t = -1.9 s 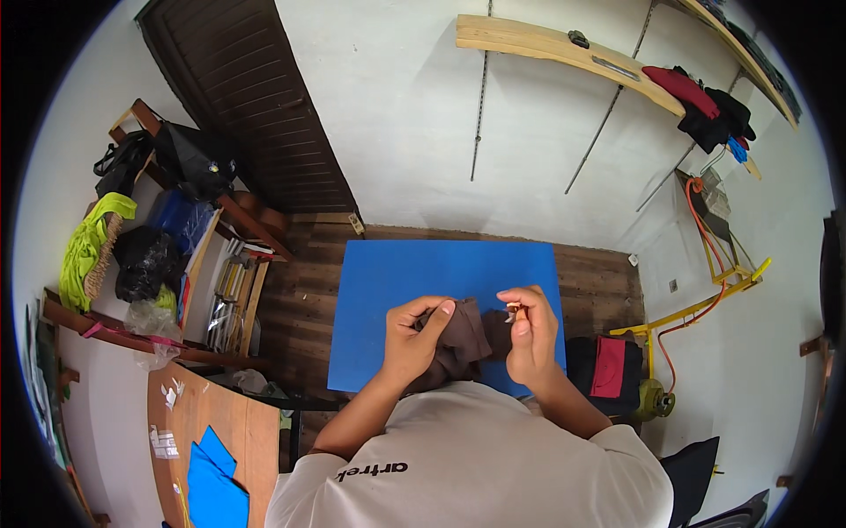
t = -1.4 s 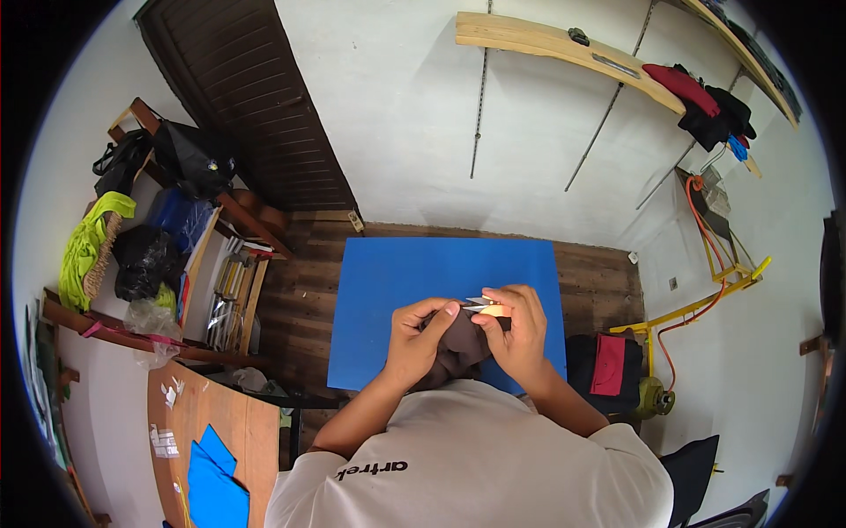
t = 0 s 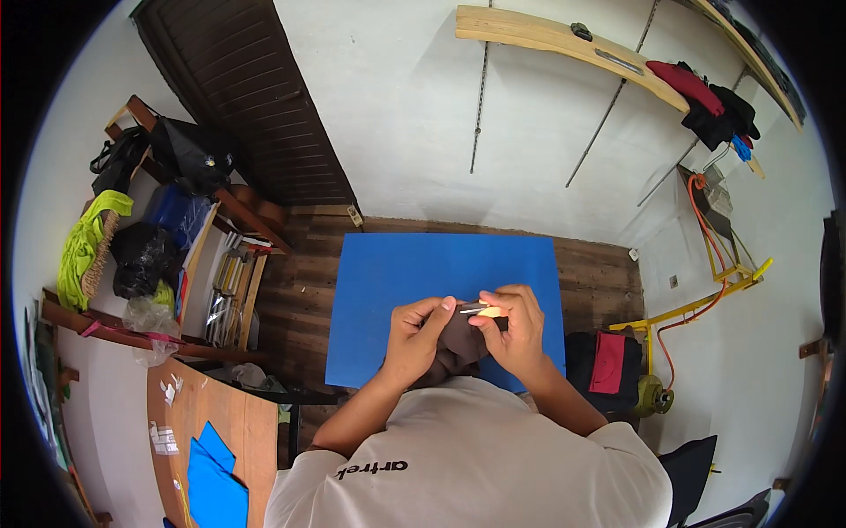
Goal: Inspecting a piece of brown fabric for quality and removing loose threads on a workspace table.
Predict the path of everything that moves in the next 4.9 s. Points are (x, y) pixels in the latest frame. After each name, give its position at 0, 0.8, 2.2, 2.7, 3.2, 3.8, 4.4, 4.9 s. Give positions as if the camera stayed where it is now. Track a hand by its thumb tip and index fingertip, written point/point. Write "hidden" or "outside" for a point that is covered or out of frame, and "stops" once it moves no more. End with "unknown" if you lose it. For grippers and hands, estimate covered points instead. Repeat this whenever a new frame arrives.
brown T-shirt: (457, 346) (459, 341) (447, 337) (460, 339) (444, 351) (451, 357) (475, 366) (444, 371)
orange thread snips: (485, 310) (490, 307) (517, 29) (532, 33) stops
left hand: (450, 302)/(464, 308) (450, 297)/(464, 305) (406, 343)/(402, 342) (432, 327)/(432, 327) (417, 333)/(416, 332) (416, 341)/(415, 339) (458, 339)/(456, 327) (440, 338)/(439, 343)
right hand: (470, 318)/(488, 296) (472, 313)/(490, 294) (504, 24)/(519, 9) (735, 425)/(441, 508) (719, 499)/outside (706, 516)/outside (467, 352)/(473, 322) (452, 345)/(463, 347)

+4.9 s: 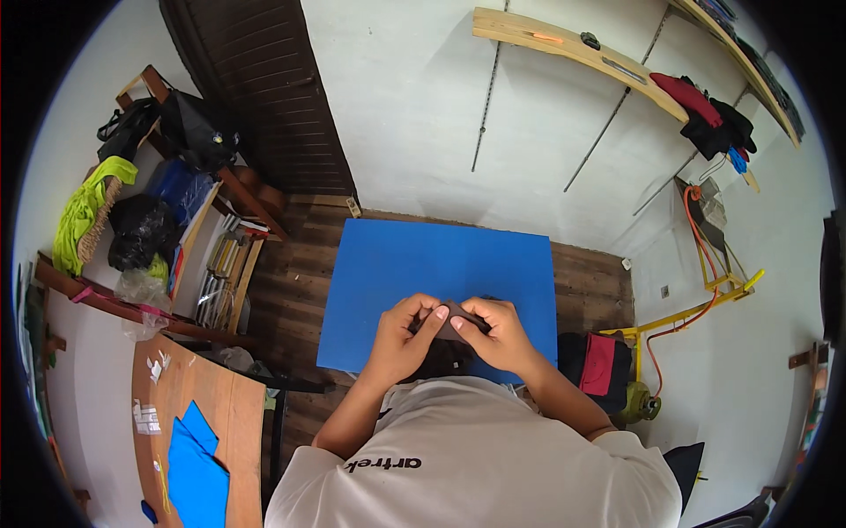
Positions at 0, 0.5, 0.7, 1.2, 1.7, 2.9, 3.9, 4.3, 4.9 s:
brown T-shirt: (444, 346) (433, 346) (433, 346) (431, 329) (423, 319) (431, 327) (444, 334) (444, 339) (453, 327)
left hand: (442, 313)/(441, 318) (422, 305)/(423, 313) (419, 304)/(423, 316) (400, 292)/(403, 306) (374, 285)/(379, 294) (369, 290)/(376, 298) (415, 323)/(446, 339) (405, 329)/(416, 336) (393, 309)/(439, 320)
right hand: (454, 319)/(464, 323) (445, 319)/(458, 323) (446, 319)/(461, 326) (467, 315)/(487, 319) (472, 305)/(489, 309) (506, 296)/(506, 300) (491, 304)/(487, 293) (515, 291)/(510, 284) (514, 301)/(510, 293)

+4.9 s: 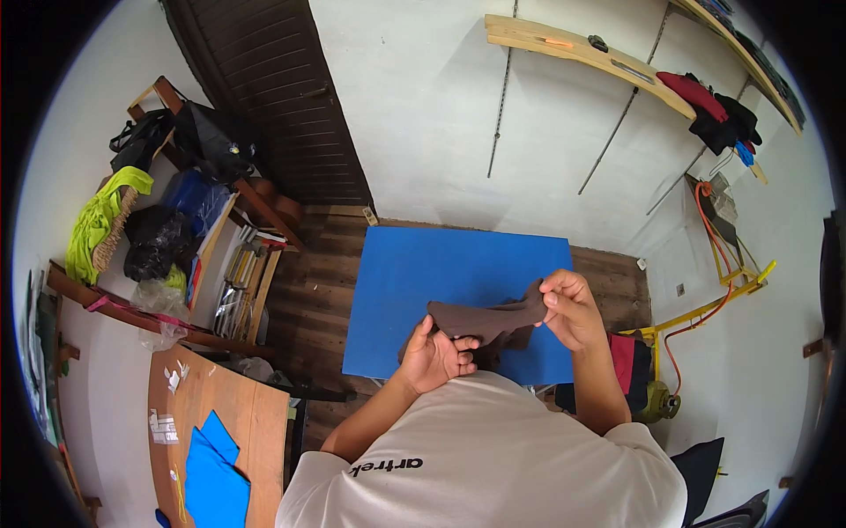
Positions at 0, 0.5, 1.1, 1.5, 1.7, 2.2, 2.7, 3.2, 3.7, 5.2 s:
brown T-shirt: (486, 327) (483, 318) (475, 318) (472, 321) (472, 319) (477, 322) (487, 317) (491, 319) (497, 316) (474, 268)
left hand: (424, 313)/(470, 321) (461, 314)/(474, 326) (469, 324)/(475, 337) (474, 330)/(476, 344) (478, 334)/(475, 349) (477, 330)/(464, 351) (476, 335)/(462, 353) (462, 319)/(458, 338) (514, 319)/(476, 319) (261, 204)/(302, 193)
right hand: (546, 299)/(542, 291) (551, 267)/(546, 258) (480, 322)/(475, 325) (487, 311)/(486, 320) (492, 306)/(495, 321) (509, 284)/(512, 297) (534, 269)/(535, 278) (572, 260)/(569, 268) (538, 255)/(516, 246) (619, 169)/(626, 161)

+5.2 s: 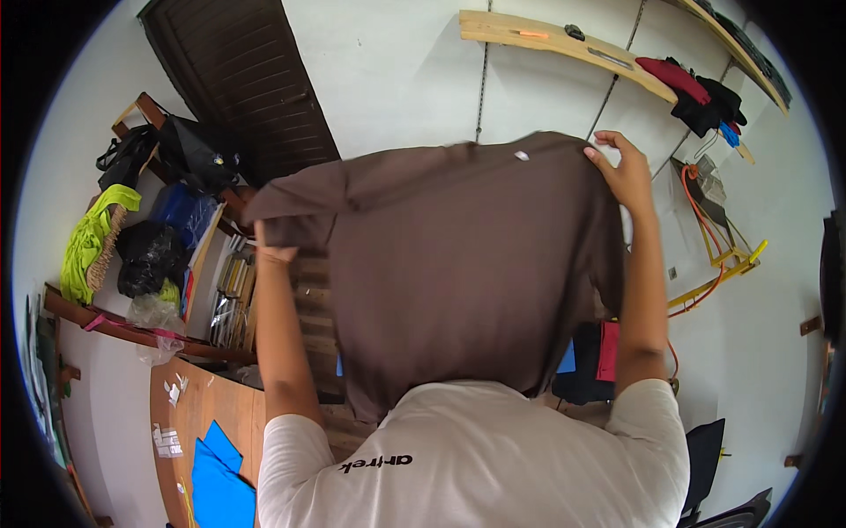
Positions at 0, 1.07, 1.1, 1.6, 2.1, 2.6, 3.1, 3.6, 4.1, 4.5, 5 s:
brown T-shirt: (456, 264) (447, 299) (447, 299) (452, 310) (458, 310) (445, 309) (416, 336) (434, 335) (445, 331) (442, 325) (446, 341)
left hand: (246, 215)/(285, 200) (384, 358)/(368, 356) (383, 358)/(369, 358) (401, 422)/(389, 422) (383, 317)/(373, 309) (339, 354)/(334, 352) (337, 425)/(329, 409) (426, 303)/(422, 293) (393, 270)/(383, 269) (391, 275)/(378, 269) (400, 311)/(387, 303)
right hand: (598, 157)/(605, 148) (524, 366)/(526, 366) (525, 365)/(528, 365) (538, 363)/(536, 366) (547, 372)/(554, 387) (553, 362)/(561, 382) (533, 334)/(548, 342) (532, 336)/(548, 337) (555, 324)/(565, 325) (573, 292)/(576, 289) outside

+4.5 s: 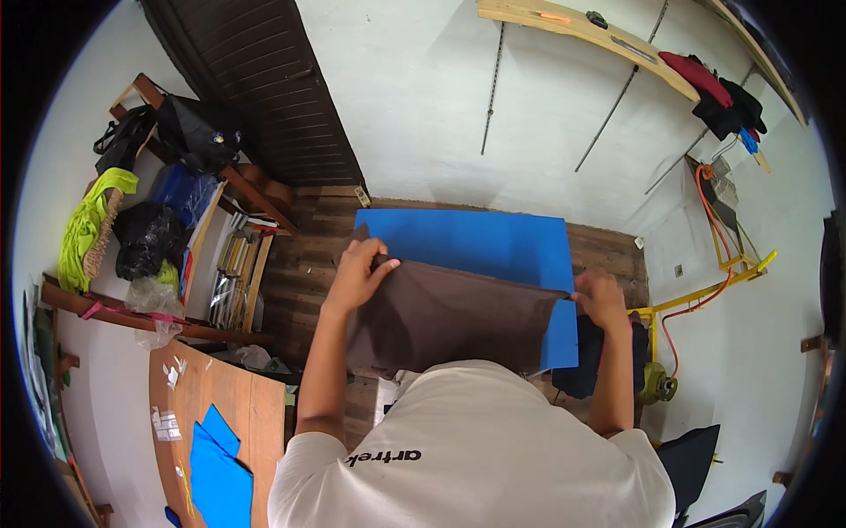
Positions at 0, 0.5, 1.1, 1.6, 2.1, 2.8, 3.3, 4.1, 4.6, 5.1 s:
brown T-shirt: (447, 317) (449, 333) (452, 331) (457, 333) (469, 331) (462, 332) (459, 310) (432, 346) (440, 344) (439, 334)
left hand: (395, 263)/(381, 256) (403, 300)/(390, 291) (405, 303)/(394, 295) (417, 304)/(405, 295) (428, 312)/(415, 305) (421, 317)/(408, 311) (413, 310)/(402, 304) (425, 270)/(405, 263) (437, 261)/(423, 267) (429, 256)/(420, 265)
right hand: (583, 289)/(586, 286) outside unknown

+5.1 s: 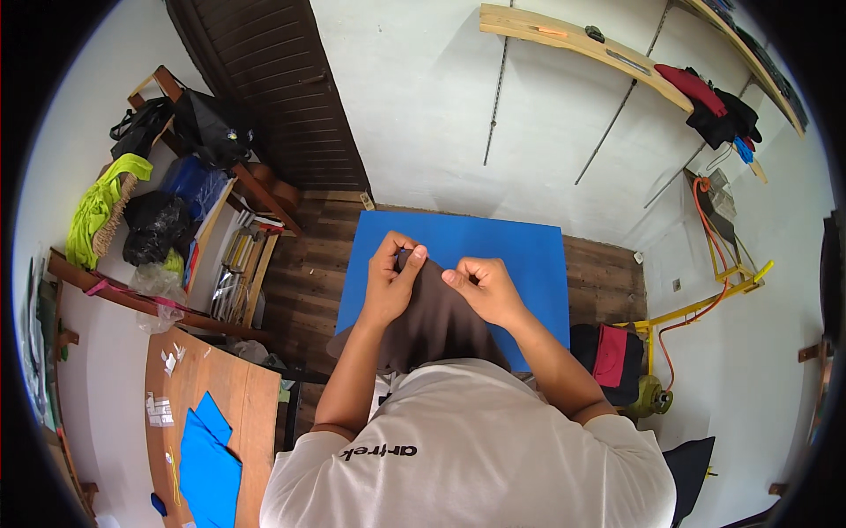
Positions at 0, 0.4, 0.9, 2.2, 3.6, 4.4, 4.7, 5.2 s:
brown T-shirt: (430, 322) (426, 316) (426, 311) (421, 309) (422, 301) stops
left hand: (423, 247)/(414, 255) (420, 246)/(411, 253) (415, 242)/(401, 252) (370, 229)/(364, 237) (316, 216)/(312, 225) (285, 230)/(288, 239) (277, 230)/(284, 241) (271, 233)/(281, 247)
right hand: (445, 274)/(455, 284) (450, 281)/(462, 289) (459, 282)/(475, 294) (474, 293)/(489, 304) (520, 276)/(529, 285) (528, 276)/(536, 282) (535, 276)/(545, 284) (540, 276)/(551, 286)

